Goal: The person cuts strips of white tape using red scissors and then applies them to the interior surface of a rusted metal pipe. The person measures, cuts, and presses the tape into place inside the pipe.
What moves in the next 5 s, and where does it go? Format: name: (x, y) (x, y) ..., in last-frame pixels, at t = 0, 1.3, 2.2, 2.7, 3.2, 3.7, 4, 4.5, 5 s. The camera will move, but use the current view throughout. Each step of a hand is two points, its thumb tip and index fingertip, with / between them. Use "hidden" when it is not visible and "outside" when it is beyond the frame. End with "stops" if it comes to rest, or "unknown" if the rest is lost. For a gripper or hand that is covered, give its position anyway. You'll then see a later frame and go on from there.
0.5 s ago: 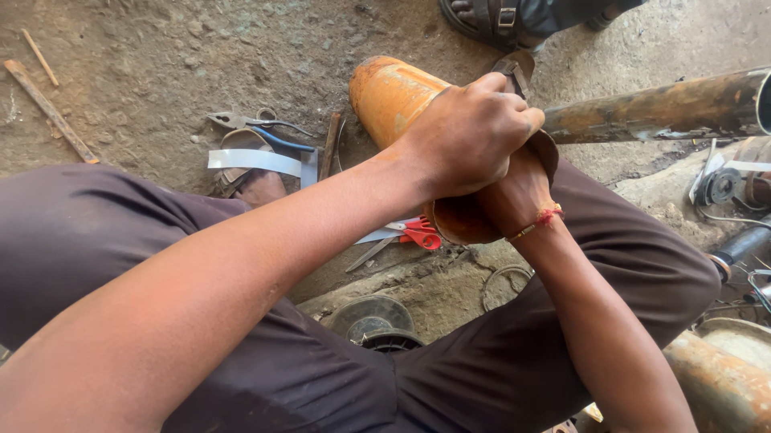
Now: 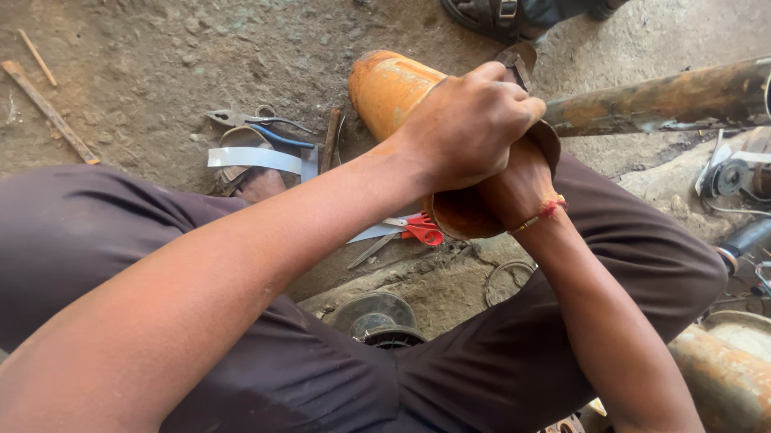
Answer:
rusted orange metal pipe: (448, 142) (458, 114) (470, 135) (471, 137) (474, 133) (471, 134) (471, 134) (471, 141) (471, 131)
long white tape strip: (375, 231) (375, 231) (375, 231) (375, 231) (375, 231) (375, 231) (395, 225) (414, 243) (467, 284)
white tape strip: (255, 158) (244, 127) (345, 178) (333, 197) stops
left hand: (506, 123)/(515, 123) (499, 93)/(504, 92) (491, 77)/(503, 67) (489, 75)/(490, 71) (497, 72)/(499, 65) (497, 76)/(507, 63) (492, 73)/(503, 59) (496, 81)/(506, 67) (496, 69)/(507, 55)
right hand: (466, 150)/(471, 134) (254, 159)/(252, 133) (315, 195)/(326, 169) (363, 232)/(352, 224) (345, 229)/(335, 221) (341, 232)/(325, 224) (330, 236)/(321, 234) (397, 221)/(384, 211) (429, 225)/(419, 225)

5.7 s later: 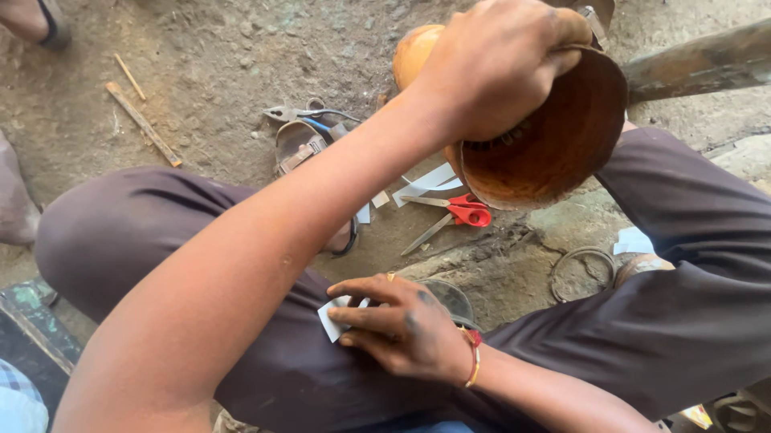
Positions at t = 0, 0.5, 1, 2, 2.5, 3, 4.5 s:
rusted orange metal pipe: (518, 114) (517, 111) (518, 109) (491, 114) (497, 116) (503, 116) (499, 121)
long white tape strip: (337, 316) (365, 293) (424, 286) hidden hidden (599, 215) (578, 210)
left hand: (574, 56)/(581, 42) (575, 47)/(577, 39) (574, 46)/(590, 28) (567, 73)/(569, 73) (571, 74)/(575, 69) (572, 64)/(571, 62) (574, 72)/(570, 71)
right hand: (349, 346)/(334, 317) (369, 319)/(365, 291) (413, 287)/(417, 268) (495, 136)/(507, 124) (483, 145)/(483, 126) (496, 130)/(489, 105) (496, 106)/(499, 82)

